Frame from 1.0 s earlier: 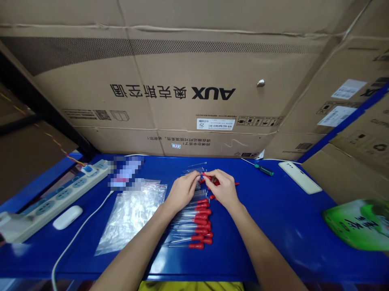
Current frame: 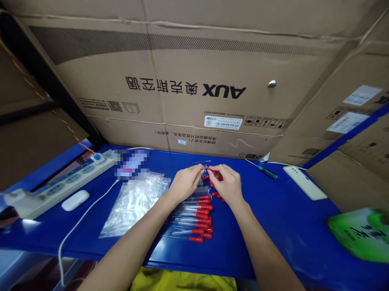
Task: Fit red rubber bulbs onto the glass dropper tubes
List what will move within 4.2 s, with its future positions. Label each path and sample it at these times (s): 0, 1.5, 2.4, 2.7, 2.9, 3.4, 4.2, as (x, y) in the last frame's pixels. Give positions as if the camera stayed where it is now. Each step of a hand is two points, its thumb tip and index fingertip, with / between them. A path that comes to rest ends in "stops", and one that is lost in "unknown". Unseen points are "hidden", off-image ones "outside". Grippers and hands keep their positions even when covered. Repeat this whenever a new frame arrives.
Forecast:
red rubber bulb: (210, 169) (210, 173) (209, 176) (212, 174) (213, 174) (212, 177) (213, 179)
left hand: (204, 171)/(204, 175) (206, 175)/(204, 179) (204, 179)/(204, 178) stops
right hand: (210, 171)/(209, 172) (209, 174)/(210, 172) (205, 182)/(207, 176) (207, 178)/(208, 173) (209, 175)/(210, 170) (211, 183)/(212, 172) (209, 186)/(210, 177)

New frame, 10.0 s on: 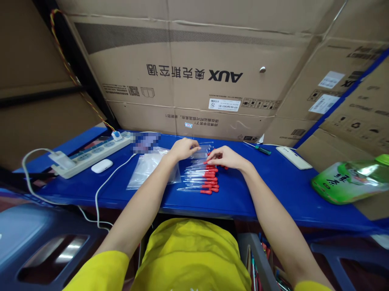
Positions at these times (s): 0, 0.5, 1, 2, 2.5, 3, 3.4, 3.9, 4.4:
red rubber bulb: hidden hidden hidden hidden hidden hidden (229, 152) (230, 150) (220, 153)
left hand: (200, 148)/(198, 150) (205, 160)/(207, 156) (206, 163)/(207, 158) (207, 162)/(207, 156) (209, 156)/(208, 154) (207, 146)/(208, 148) (209, 151)/(208, 152) (206, 162)/(205, 158) (207, 163)/(206, 157)
right hand: (208, 164)/(207, 163) (215, 165)/(214, 162) (216, 166)/(214, 164) (213, 162)/(212, 162) (214, 153)/(213, 153) (233, 147)/(229, 147) (229, 151)/(228, 152) (230, 150)/(231, 151) (224, 152)/(219, 154)

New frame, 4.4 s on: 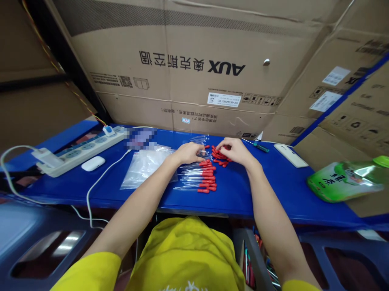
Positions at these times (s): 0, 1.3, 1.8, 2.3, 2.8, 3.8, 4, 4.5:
red rubber bulb: (218, 150) (213, 142) (214, 139) (213, 139) (213, 140) (216, 138) stops
clear glass dropper tube: (199, 157) (202, 143) (203, 140) stops
left hand: (204, 160)/(203, 155) (207, 144)/(208, 145) (208, 142)/(209, 144) (209, 141)/(211, 144) (209, 142)/(212, 143) (207, 141)/(206, 144) (206, 138)/(205, 145) (208, 141)/(206, 147)
right hand: (222, 150)/(217, 151) (212, 141)/(214, 145) (212, 140)/(213, 141) (211, 140)/(213, 139) (212, 141)/(213, 140) (214, 138)/(215, 135) stops

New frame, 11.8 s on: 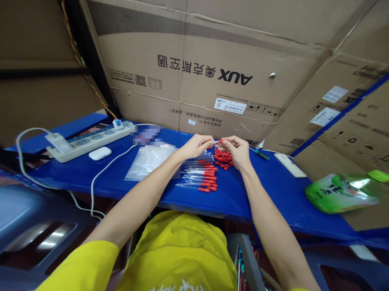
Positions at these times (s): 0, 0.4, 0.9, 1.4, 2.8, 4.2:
red rubber bulb: (221, 142) (222, 142) (222, 141) (221, 143) (223, 145) (209, 147)
clear glass dropper tube: (210, 143) (211, 143) (211, 142) (210, 143) (212, 144) (199, 143)
left hand: (216, 142)/(211, 150) (217, 142)/(212, 150) (217, 143)/(214, 145) (214, 142)/(209, 148) (216, 144)/(211, 151) (178, 117)/(182, 131)
right hand: (222, 141)/(222, 141) (222, 141)/(222, 142) (222, 142)/(222, 140) (222, 143)/(223, 141) (222, 145)/(223, 145) (203, 148)/(202, 152)

